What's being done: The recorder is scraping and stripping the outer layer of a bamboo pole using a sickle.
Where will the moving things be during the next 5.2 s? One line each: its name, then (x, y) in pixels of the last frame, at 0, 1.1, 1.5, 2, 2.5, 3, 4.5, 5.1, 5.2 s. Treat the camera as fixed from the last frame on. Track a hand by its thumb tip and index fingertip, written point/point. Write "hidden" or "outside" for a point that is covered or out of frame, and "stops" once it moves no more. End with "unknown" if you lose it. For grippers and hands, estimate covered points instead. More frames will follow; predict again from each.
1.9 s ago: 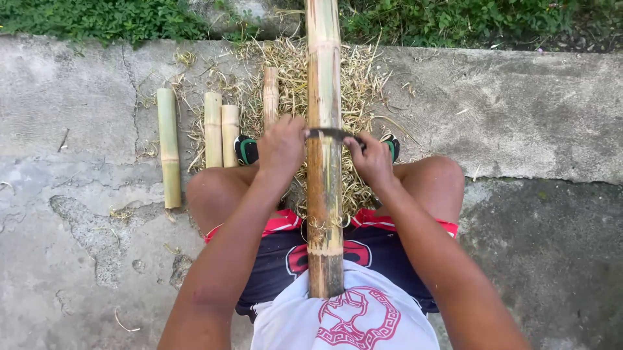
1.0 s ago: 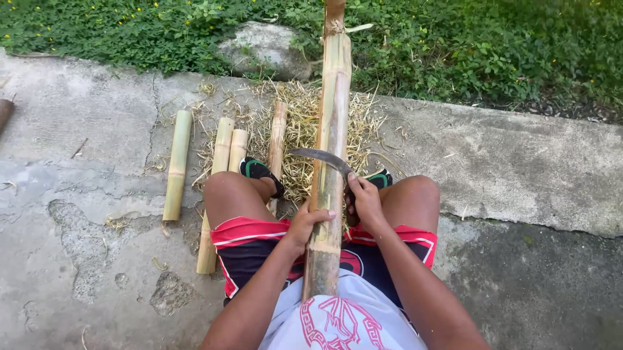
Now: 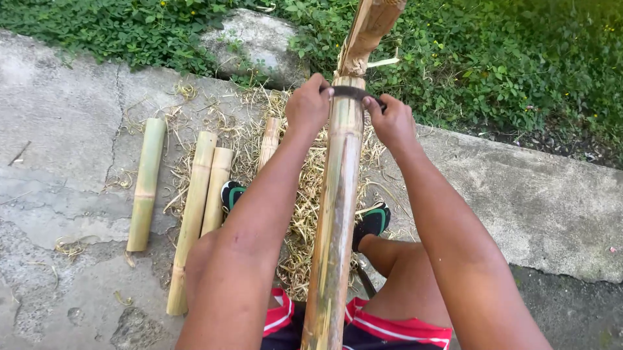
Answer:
curved metal sickle: (354, 93) (357, 98) (356, 79) (349, 111) (351, 126) (344, 213) (347, 169) (343, 296) (342, 270)
left hand: (331, 90)/(326, 91) (333, 91)/(325, 98) (333, 72)/(323, 77) (322, 108)/(313, 113) (325, 120)/(315, 124) (313, 209)/(305, 213) (318, 166)/(316, 172) (313, 289)/(308, 296) (313, 271)/(308, 277)
right hand: (365, 101)/(377, 116) (370, 106)/(379, 121) (367, 87)/(378, 102) (357, 114)/(371, 124) (357, 132)/(368, 140) (357, 218)/(369, 226) (355, 176)/(368, 184) (356, 292)/(363, 293) (356, 276)/(362, 280)

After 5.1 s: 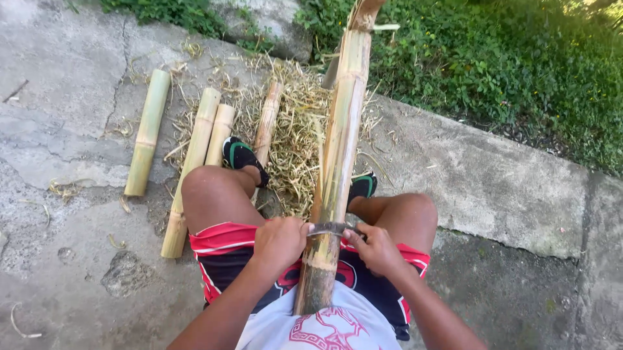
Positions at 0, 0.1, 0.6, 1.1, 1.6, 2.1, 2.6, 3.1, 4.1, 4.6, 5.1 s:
curved metal sickle: (337, 228) (337, 207) (354, 89) (349, 117) (334, 196) (351, 134) (358, 75) (360, 91) (347, 140) (362, 72) (358, 109)
left hand: (311, 217)/(305, 226) (313, 202)/(306, 210) (333, 84)/(324, 88) (325, 109)/(316, 118) (304, 196)/(298, 198) (327, 125)/(321, 132) (340, 60)/(331, 72) (340, 79)/(332, 86) (328, 131)/(322, 135) (341, 64)/(335, 66) (339, 99)/(331, 101)
right hand: (348, 225)/(353, 230) (349, 214)/(353, 221) (363, 91)/(375, 102) (357, 121)/(368, 132) (344, 202)/(359, 210) (361, 141)/(363, 153) (367, 75)/(373, 90) (365, 95)/(372, 112) (355, 147)/(356, 156) (371, 77)/(376, 89) (366, 117)/(371, 129)

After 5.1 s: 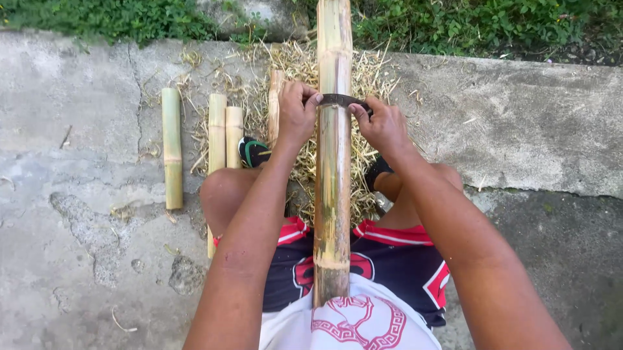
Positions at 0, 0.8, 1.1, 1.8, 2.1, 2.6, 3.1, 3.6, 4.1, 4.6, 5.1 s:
curved metal sickle: (343, 100) (342, 163) (341, 87) (337, 94) (337, 113) (340, 150) (334, 231) (342, 86) (342, 51) (344, 68) (342, 125)
left hand: (319, 96)/(312, 100) (317, 158)/(312, 159) (321, 81)/(314, 89) (317, 86)/(308, 92) (316, 107)/(306, 113) (315, 141)/(306, 144) (313, 230)/(305, 234) (326, 77)/(316, 81) (326, 40)/(317, 47) (327, 57)/(317, 61) (325, 117)/(314, 118)
right hand: (352, 108)/(363, 117) (352, 167)/(356, 177) (350, 92)/(358, 108) (345, 96)/(357, 107) (346, 117)/(358, 126) (348, 153)/(360, 163) (343, 233)/(349, 233) (350, 92)/(354, 106) (349, 55)/(353, 69) (350, 70)/(358, 85) (349, 128)/(362, 140)

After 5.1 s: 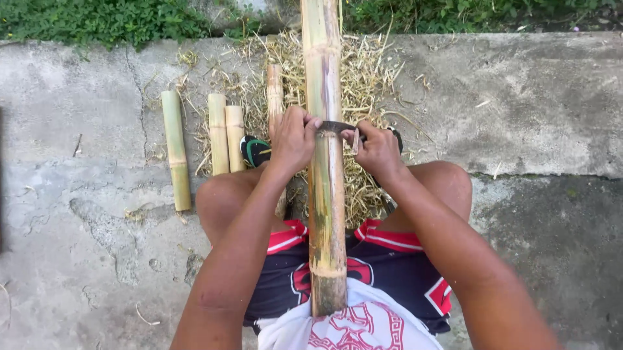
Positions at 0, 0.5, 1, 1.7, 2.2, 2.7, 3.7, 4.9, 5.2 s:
curved metal sickle: (338, 127) (335, 191) (337, 64) (347, 120) (345, 219) (338, 71) (344, 118) (402, 161) (381, 158)
long bamboo pole: (325, 151) (325, 151) (325, 151) (325, 151) (325, 151) (325, 151) (325, 151) (336, 168) (336, 175)
left hand: (318, 121)/(308, 123) (316, 191)/(307, 192) (322, 54)/(312, 60) (332, 112)/(320, 117) (326, 213)/(321, 213) (318, 66)/(309, 71) (326, 111)/(316, 120) (347, 183)/(337, 170) (345, 191)/(335, 174)
right hand: (346, 130)/(361, 141) (343, 197)/(355, 200) (344, 68)/(350, 83) (354, 125)/(364, 135) (356, 218)/(365, 218) (347, 76)/(360, 88) (351, 121)/(361, 129) (415, 185)/(398, 200) (401, 180)/(391, 193)

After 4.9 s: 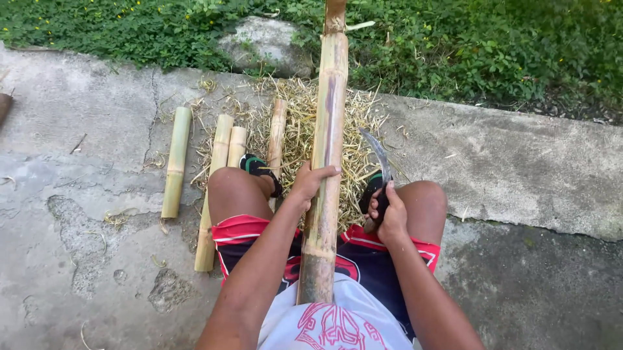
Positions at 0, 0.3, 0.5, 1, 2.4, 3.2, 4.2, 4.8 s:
curved metal sickle: (383, 161) (367, 154) (351, 112) (333, 51) (322, 111) (316, 40) (319, 85) (318, 211)
long bamboo pole: (326, 165) (325, 170) (327, 169) (327, 153) stops
left hand: (337, 170)/(327, 165) (335, 176)/(325, 168) (337, 178)/(319, 165) (315, 46)/(315, 53) (301, 108)/(298, 115) (301, 39)/(301, 47) (302, 83)/(297, 92) (297, 199)/(291, 206)
right hand: (392, 182)/(377, 195) (382, 174)/(372, 186) (371, 129)/(367, 143) (339, 52)/(350, 66) (327, 105)/(340, 115) (319, 36)/(337, 43) (324, 88)/(337, 98) (329, 199)/(337, 203)

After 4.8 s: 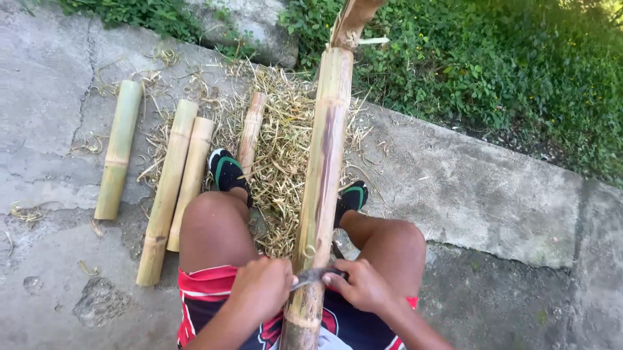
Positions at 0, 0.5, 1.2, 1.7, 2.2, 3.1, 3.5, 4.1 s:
curved metal sickle: (317, 275) (350, 99) (353, 68) (347, 96) (335, 198) (353, 101) (352, 141) (325, 268)
left hand: (296, 262)/(288, 269) (331, 91)/(323, 96) (335, 57)/(330, 61) (326, 86)/(323, 94) (314, 196)/(304, 205) (336, 92)/(329, 92) (338, 131)/(328, 132) (309, 263)/(306, 257)
right hand: (330, 261)/(336, 262) (357, 104)/(363, 119) (362, 70)/(370, 83) (356, 98)/(362, 109) (343, 205)/(350, 210) (364, 105)/(368, 116) (360, 145)/(367, 155) (341, 256)/(349, 257)

